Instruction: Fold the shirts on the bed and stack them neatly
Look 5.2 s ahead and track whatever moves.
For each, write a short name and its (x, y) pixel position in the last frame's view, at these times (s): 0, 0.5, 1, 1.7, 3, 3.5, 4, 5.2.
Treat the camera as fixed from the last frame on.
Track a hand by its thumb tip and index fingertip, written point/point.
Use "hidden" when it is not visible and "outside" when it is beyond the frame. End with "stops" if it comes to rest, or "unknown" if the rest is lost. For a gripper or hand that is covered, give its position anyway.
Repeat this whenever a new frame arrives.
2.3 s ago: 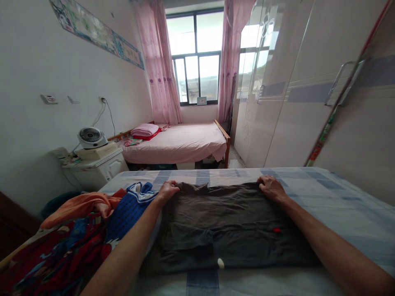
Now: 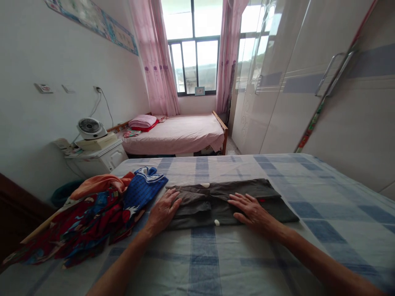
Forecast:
dark gray T-shirt with white print: (223, 204) (224, 203) (228, 204) (241, 201) (253, 199) (259, 201) (261, 199) (331, 193)
left hand: (178, 199)/(178, 192) (172, 200)/(166, 209) (182, 200)/(180, 199) (228, 177)/(226, 170) (247, 203)/(233, 185) (230, 212)/(231, 197) (227, 217)/(232, 199) (232, 214)/(235, 212)
right hand: (235, 210)/(229, 201) (205, 214)/(202, 196) (216, 213)/(213, 197) (267, 185)/(256, 182) (258, 194)/(260, 184) (242, 199)/(241, 190) (237, 195)/(235, 192) (340, 207)/(326, 203)

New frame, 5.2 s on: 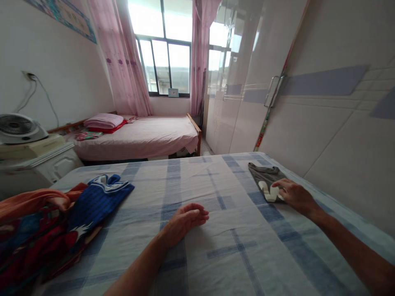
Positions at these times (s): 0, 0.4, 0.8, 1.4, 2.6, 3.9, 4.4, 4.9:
blue and white basketball jersey: (101, 200) (101, 200) (105, 195) (175, 187) (173, 221) (194, 252) (177, 238) (191, 207)
left hand: (201, 211)/(204, 209) (174, 199)/(178, 197) (96, 195)/(97, 189) (145, 175)/(150, 176) (158, 200)/(157, 197) (142, 181)/(168, 163) (76, 236)/(96, 221) (109, 178)/(112, 176)
right hand: (281, 191)/(273, 190) (210, 199)/(205, 198) (209, 202)/(205, 202) (208, 203)/(204, 201) (202, 215)/(197, 200) unknown

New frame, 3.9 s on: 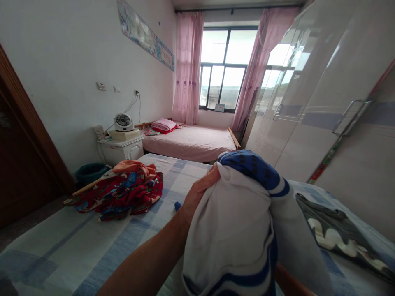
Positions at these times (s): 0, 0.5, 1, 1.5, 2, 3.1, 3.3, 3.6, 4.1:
blue and white basketball jersey: (244, 222) (221, 218) (227, 207) (225, 205) (226, 197) (226, 197) (226, 197) (227, 197) (228, 230)
left hand: (223, 165)/(232, 161) (172, 187)/(176, 185) (178, 163)/(176, 163) (183, 219)/(189, 217) (170, 221)/(179, 212) (186, 179)/(186, 172) (182, 233)/(201, 214) (191, 209)/(203, 206) (169, 212)/(178, 207)

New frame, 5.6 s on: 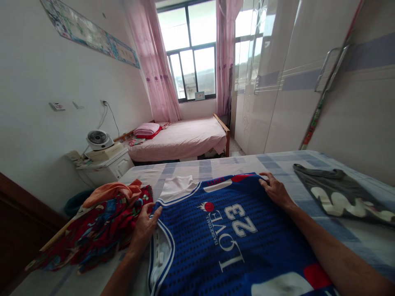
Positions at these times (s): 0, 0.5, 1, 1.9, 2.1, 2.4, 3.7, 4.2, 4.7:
blue and white basketball jersey: (228, 234) (228, 232) (212, 146) (221, 195) (221, 196) (221, 198) (224, 201) (224, 201) (227, 202)
left hand: (161, 207)/(156, 205) (162, 220)/(164, 216) (149, 131)/(146, 125) (163, 216)/(167, 202) (162, 221)/(167, 207) (163, 222)/(167, 211) (200, 225)/(205, 214) (166, 209)/(166, 203) (171, 208)/(170, 208)
right hand: (261, 179)/(260, 174) (263, 182)/(257, 176) (283, 114)/(285, 104) (289, 198)/(282, 186) (292, 202)/(282, 186) (292, 202)/(282, 189) (255, 199)/(251, 189) (249, 199)/(247, 194) (201, 201)/(203, 203)

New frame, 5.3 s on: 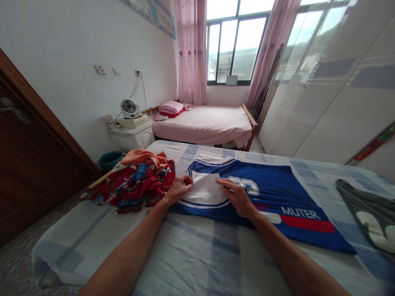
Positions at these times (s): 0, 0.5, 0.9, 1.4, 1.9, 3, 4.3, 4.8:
blue and white basketball jersey: (250, 195) (249, 194) (249, 194) (248, 193) (247, 194) (237, 195) (244, 199) (243, 202)
left hand: (193, 186)/(192, 186) (191, 188)/(196, 185) (196, 202)/(201, 184) (188, 193)/(195, 194) (183, 199)/(188, 203) (200, 161)/(197, 161) (198, 172)/(199, 170) (201, 175)/(205, 173)
right hand: (224, 189)/(216, 184) (228, 196)/(219, 184) (223, 202)/(216, 192) (227, 200)/(222, 201) (231, 203)/(221, 203) (268, 169)/(266, 164) (307, 197)/(300, 196) (311, 202)/(304, 200)

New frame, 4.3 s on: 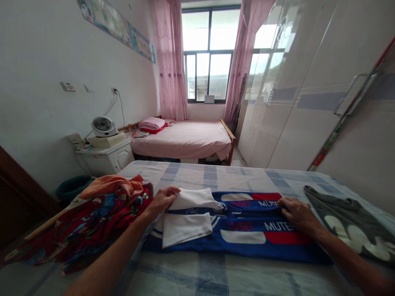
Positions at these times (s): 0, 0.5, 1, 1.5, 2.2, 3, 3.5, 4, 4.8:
blue and white basketball jersey: (228, 220) (227, 223) (230, 223) (230, 223) (229, 222) (233, 221) (236, 221) (255, 223) (263, 225)
left hand: (178, 196)/(180, 193) (181, 200)/(186, 196) (181, 205)/(182, 201) (176, 198)/(179, 195) (167, 205)/(164, 202) (175, 216)/(170, 219) (180, 215)/(179, 217) (234, 190)/(231, 196) (260, 249)/(257, 221)
right hand: (284, 208)/(278, 207) (288, 213)/(283, 211) (218, 212)/(211, 203) (219, 207)/(214, 202) (252, 210)/(254, 196) (193, 232)/(195, 213) (198, 226)/(200, 205) (249, 204)/(238, 197) (297, 221)/(285, 204)

